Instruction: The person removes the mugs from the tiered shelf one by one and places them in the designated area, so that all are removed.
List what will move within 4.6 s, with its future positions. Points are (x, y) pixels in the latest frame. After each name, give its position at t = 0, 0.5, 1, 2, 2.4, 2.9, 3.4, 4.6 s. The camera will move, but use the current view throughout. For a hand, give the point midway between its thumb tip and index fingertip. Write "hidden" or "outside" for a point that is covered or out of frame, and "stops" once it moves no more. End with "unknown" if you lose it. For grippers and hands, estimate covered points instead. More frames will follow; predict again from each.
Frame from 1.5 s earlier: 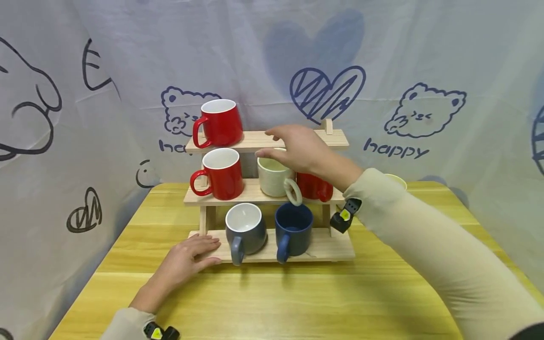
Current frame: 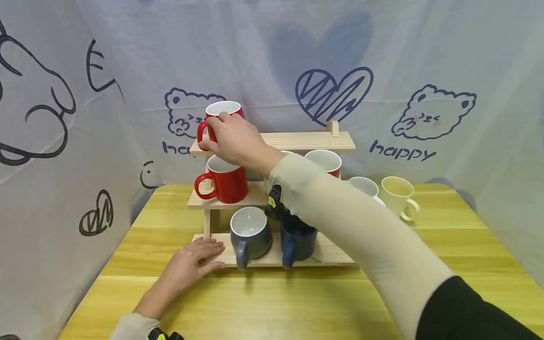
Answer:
red tapered mug: (224, 120) (225, 121) (226, 122) (233, 124) (234, 124) (236, 125) (237, 126) (242, 125)
right hand: (207, 137) (199, 135) (206, 135) (234, 131) (243, 132) (251, 131) (254, 130) (263, 126)

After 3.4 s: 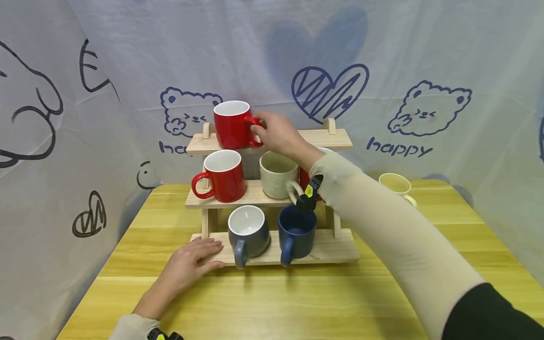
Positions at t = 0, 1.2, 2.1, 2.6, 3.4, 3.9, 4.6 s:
red tapered mug: (233, 125) (239, 124) (272, 110) (298, 104) (327, 106) (348, 106) (379, 117)
right hand: (251, 128) (260, 125) (293, 112) (319, 108) (349, 109) (368, 111) (400, 121)

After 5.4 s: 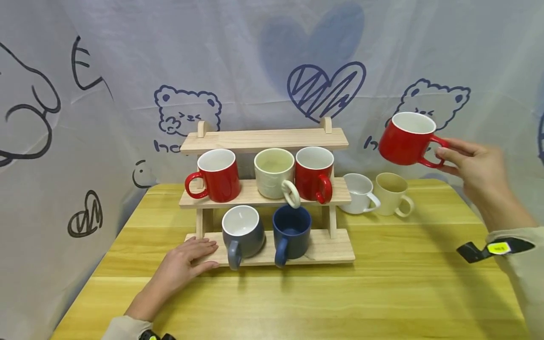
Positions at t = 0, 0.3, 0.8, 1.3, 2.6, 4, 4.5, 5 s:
red tapered mug: (407, 138) (415, 151) (428, 167) (436, 174) (431, 193) (424, 199) stops
right hand: (424, 144) (429, 157) (439, 172) (448, 180) (441, 197) (432, 203) (435, 203) (437, 201)

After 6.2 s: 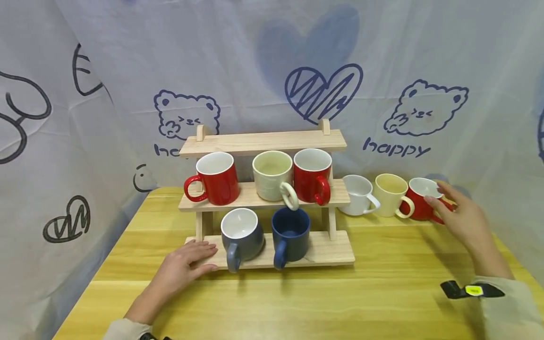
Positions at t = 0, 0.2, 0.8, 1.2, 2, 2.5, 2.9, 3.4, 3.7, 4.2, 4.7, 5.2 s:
red straight-sided mug: (312, 175) (312, 175) (312, 175) (312, 175) (312, 175) (312, 175) (312, 175) (312, 176) (313, 176) (316, 176) (319, 178) (323, 180)
right hand: (420, 187) (412, 187) (395, 184) (371, 182) (339, 184) (326, 185) (320, 186) (316, 188) (316, 187) (324, 184) (331, 185) (338, 183)

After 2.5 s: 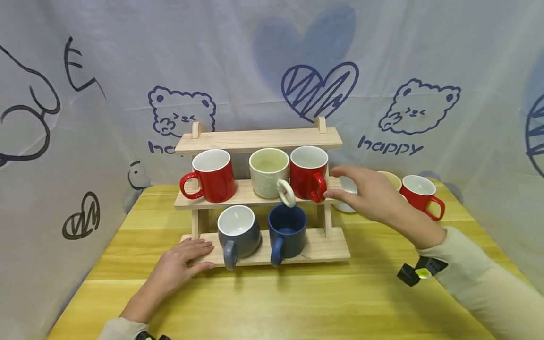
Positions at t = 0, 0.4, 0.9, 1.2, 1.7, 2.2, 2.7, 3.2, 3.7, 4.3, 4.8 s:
red straight-sided mug: (309, 173) (309, 173) (309, 173) (309, 173) (312, 174) (315, 176) (319, 178) (329, 180) (354, 173) (390, 168) (418, 165)
right hand: (323, 183) (317, 183) (312, 186) (313, 184) (320, 182) (327, 182) (334, 180) (345, 181) (370, 173) (406, 169) (433, 166)

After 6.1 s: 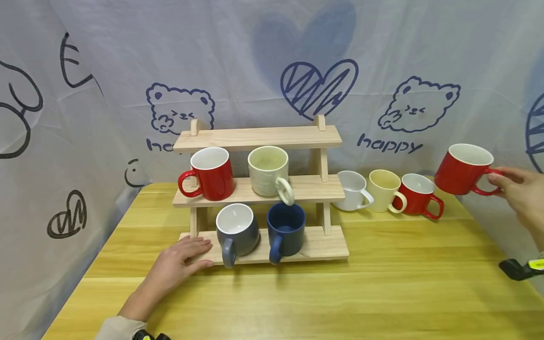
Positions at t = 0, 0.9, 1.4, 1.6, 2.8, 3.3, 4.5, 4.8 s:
red straight-sided mug: (464, 169) (461, 175) (455, 182) (452, 185) (449, 194) stops
right hand: (472, 172) (471, 178) (464, 186) (460, 189) (462, 196) (451, 187) (381, 193) (362, 195)

